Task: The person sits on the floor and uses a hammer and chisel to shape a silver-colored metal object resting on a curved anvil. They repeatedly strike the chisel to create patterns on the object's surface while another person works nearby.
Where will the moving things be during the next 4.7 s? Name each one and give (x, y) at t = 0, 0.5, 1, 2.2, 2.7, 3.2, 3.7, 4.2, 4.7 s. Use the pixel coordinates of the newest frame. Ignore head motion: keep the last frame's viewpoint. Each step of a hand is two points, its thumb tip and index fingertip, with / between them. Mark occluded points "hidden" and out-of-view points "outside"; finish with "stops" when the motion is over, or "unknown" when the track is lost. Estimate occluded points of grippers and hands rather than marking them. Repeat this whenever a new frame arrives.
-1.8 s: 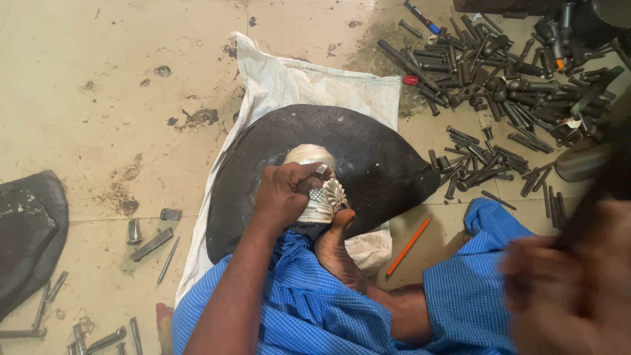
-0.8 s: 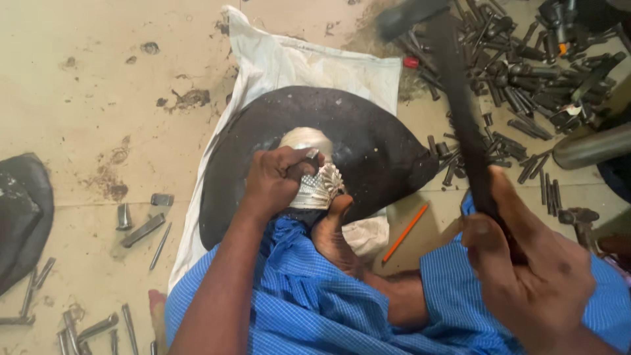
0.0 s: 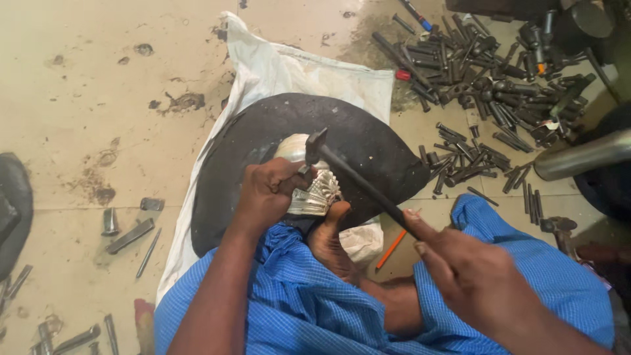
black-handled hammer: (357, 180) (444, 138) (422, 149) (377, 160) (526, 137) (424, 180) (596, 179) (368, 142) (385, 151)
flat steel chisel: (304, 170) (289, 164) (309, 159) (299, 171) (248, 163) (303, 158) (303, 158) (300, 167) (282, 174)
left hand: (303, 174)/(310, 166) (292, 172)/(299, 159) (302, 167)/(313, 153) (295, 175)/(303, 164) (260, 170)/(264, 158) (304, 166)/(311, 155) (302, 169)/(310, 156) (299, 172)/(307, 160) (277, 173)/(287, 164)
right hand: (434, 249)/(426, 210) (459, 249)/(472, 202) (482, 254)/(486, 209) (429, 248)/(425, 210) (492, 252)/(504, 216) (462, 264)/(470, 226) (506, 234)/(512, 213) (438, 227)/(434, 199) (455, 237)/(448, 197)

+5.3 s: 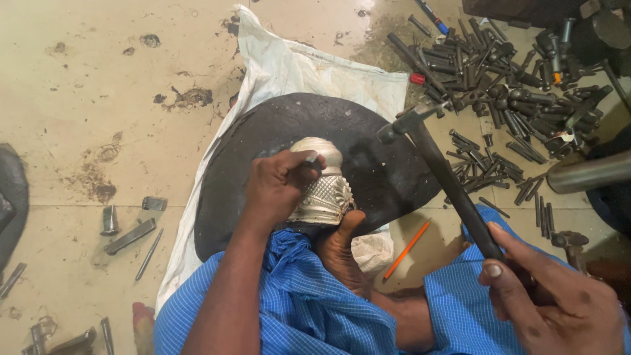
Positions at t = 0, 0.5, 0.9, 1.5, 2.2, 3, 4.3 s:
black-handled hammer: (442, 173) (357, 172) (366, 168) (405, 221) (381, 238) (616, 242) (373, 211)
flat steel chisel: (312, 161) (313, 163) (310, 169) (231, 160) (295, 178) (312, 179) (313, 179)
left hand: (315, 169)/(320, 155) (310, 177)/(323, 158) (312, 178)/(318, 162) (236, 161)/(234, 146) (302, 187)/(309, 172) (309, 187)/(318, 173) (312, 184)/(318, 171)
right hand: (495, 274)/(501, 237) (438, 238)/(423, 187) (445, 246)/(434, 200) (442, 283)/(437, 257) (406, 276)/(396, 257) (537, 271)/(525, 264) (443, 275)/(447, 245)

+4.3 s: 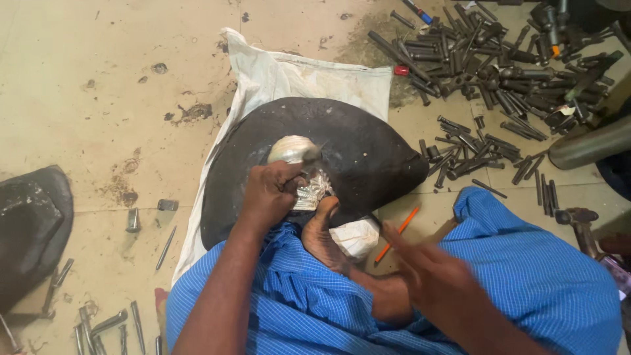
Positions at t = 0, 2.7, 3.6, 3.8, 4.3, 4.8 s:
black-handled hammer: (355, 197) (418, 174) (400, 196) (394, 206) (369, 181) (360, 175)
slim steel punch: hidden hidden (296, 164) (311, 156) (306, 159) (305, 160)
left hand: (304, 179)/(307, 166) (173, 350)/(171, 346) (297, 171)/(295, 161) (307, 163)/(310, 152) (299, 168)/(308, 155) (298, 168)/(307, 157)
right hand: (423, 252)/(426, 224) (447, 219)/(442, 206) (415, 249)/(416, 228) (415, 261)/(416, 237) (400, 245)/(398, 204) (397, 241)/(393, 203)

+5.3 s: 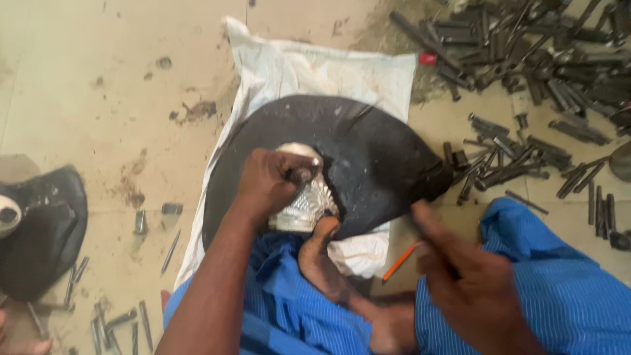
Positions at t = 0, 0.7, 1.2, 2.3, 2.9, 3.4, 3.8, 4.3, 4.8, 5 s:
black-handled hammer: (389, 168) (380, 178) (391, 183) (455, 152) (414, 155) (397, 197) (400, 197) (372, 189) (412, 185) (441, 161)
slim steel punch: (314, 165) (313, 165) (309, 164) (312, 171) (313, 171) (299, 154) (313, 162) stops
right hand: (421, 255)/(423, 210) (416, 261)/(415, 218) (426, 274)/(428, 233) (479, 271)/(485, 226) (431, 271)/(428, 233) (430, 283)/(429, 241) (429, 282)/(428, 237) (407, 268)/(406, 225) (435, 267)/(440, 230) (462, 268)/(475, 227)

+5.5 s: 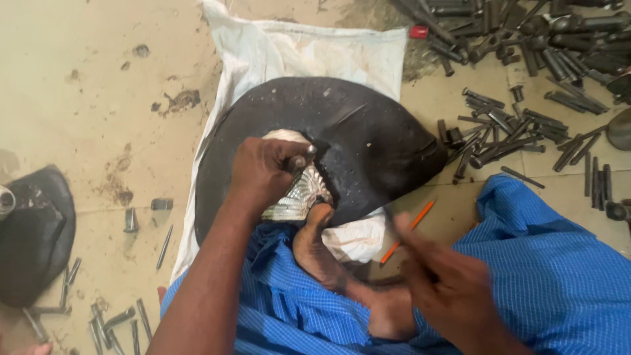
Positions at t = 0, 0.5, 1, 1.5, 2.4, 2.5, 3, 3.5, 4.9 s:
black-handled hammer: (373, 177) (387, 185) (385, 166) stops
slim steel punch: (310, 151) (239, 151) (225, 214) stops
embossed silver vessel: (295, 180) (295, 180) (295, 180) (311, 171) (328, 184) (336, 185) (349, 189) (329, 192) (312, 156)
left hand: (298, 161)/(310, 147) (240, 157)/(243, 141) (236, 217)/(227, 216) (264, 156)/(251, 133) (293, 132)/(308, 149) (293, 132)/(309, 156) (298, 153)/(316, 147) (263, 150)/(296, 153) (297, 134)/(308, 143)
right hand: (408, 257)/(407, 219) (419, 257)/(417, 222) (309, 211)/(334, 147) (308, 199)/(324, 123) (357, 224)/(372, 157) (372, 225)/(387, 162) (408, 217)/(408, 182) (402, 218)/(411, 180) unknown

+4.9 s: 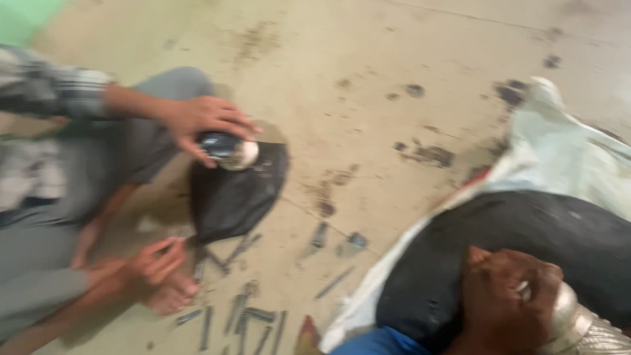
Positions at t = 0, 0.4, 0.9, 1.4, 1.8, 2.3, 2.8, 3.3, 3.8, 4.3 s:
embossed silver vessel: (582, 330) (579, 293) (593, 293) (586, 298) (584, 293) (559, 285) (544, 283) (537, 289) (523, 286) (528, 316)
left hand: (542, 269)/(545, 284) (560, 261)/(563, 264) (589, 264)/(582, 263) (569, 245)/(569, 245) (560, 237)/(563, 236) (558, 262)/(543, 232) (544, 308)/(521, 250) (550, 342)/(559, 249) (529, 336)/(523, 260) (538, 330)/(514, 263)

